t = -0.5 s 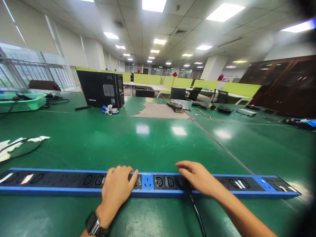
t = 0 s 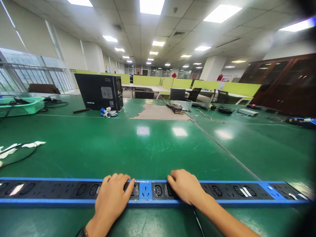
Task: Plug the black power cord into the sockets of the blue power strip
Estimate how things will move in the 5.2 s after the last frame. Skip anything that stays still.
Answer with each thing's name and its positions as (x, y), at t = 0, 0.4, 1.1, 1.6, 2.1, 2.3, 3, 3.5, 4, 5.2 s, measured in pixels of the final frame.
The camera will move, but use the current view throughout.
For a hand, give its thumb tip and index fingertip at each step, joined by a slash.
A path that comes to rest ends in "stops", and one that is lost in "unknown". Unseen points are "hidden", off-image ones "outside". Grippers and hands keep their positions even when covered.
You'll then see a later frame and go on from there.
black power cord with plug: (197, 220) (192, 212) (193, 211) (195, 215) (195, 215) (195, 214) (197, 214) (195, 214) (197, 208) (140, 221)
left hand: (132, 179)/(131, 183) (132, 179)/(130, 183) (123, 228)/(124, 223) unknown
right hand: (171, 175)/(172, 185) (180, 171)/(178, 177) (175, 189)/(179, 182) (176, 188)/(179, 182) (176, 189)/(180, 186) (176, 189)/(179, 186) (177, 189)/(178, 186) (179, 190)/(179, 185) (176, 186)/(179, 186) (170, 197)/(174, 191)

